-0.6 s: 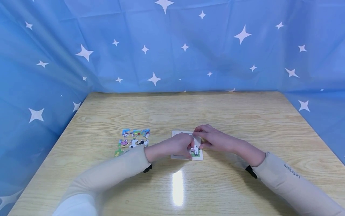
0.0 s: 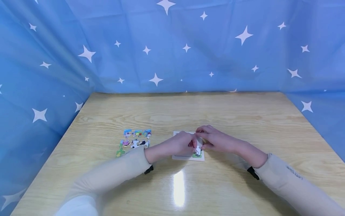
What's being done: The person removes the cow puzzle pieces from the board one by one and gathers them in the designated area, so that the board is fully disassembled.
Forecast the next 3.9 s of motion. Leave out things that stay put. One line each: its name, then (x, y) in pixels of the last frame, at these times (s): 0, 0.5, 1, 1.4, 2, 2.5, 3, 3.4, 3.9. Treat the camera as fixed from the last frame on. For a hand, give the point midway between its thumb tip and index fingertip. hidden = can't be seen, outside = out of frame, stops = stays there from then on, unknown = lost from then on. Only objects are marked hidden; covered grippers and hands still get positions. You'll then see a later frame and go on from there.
white and green cow puzzle piece: (197, 152) (193, 151) (186, 151) (178, 151) (165, 153) (156, 154) (149, 154) (146, 153) hidden
left hand: (198, 151) (195, 147) (189, 146) (181, 147) (169, 149) (160, 152) (153, 151) (150, 151) unknown

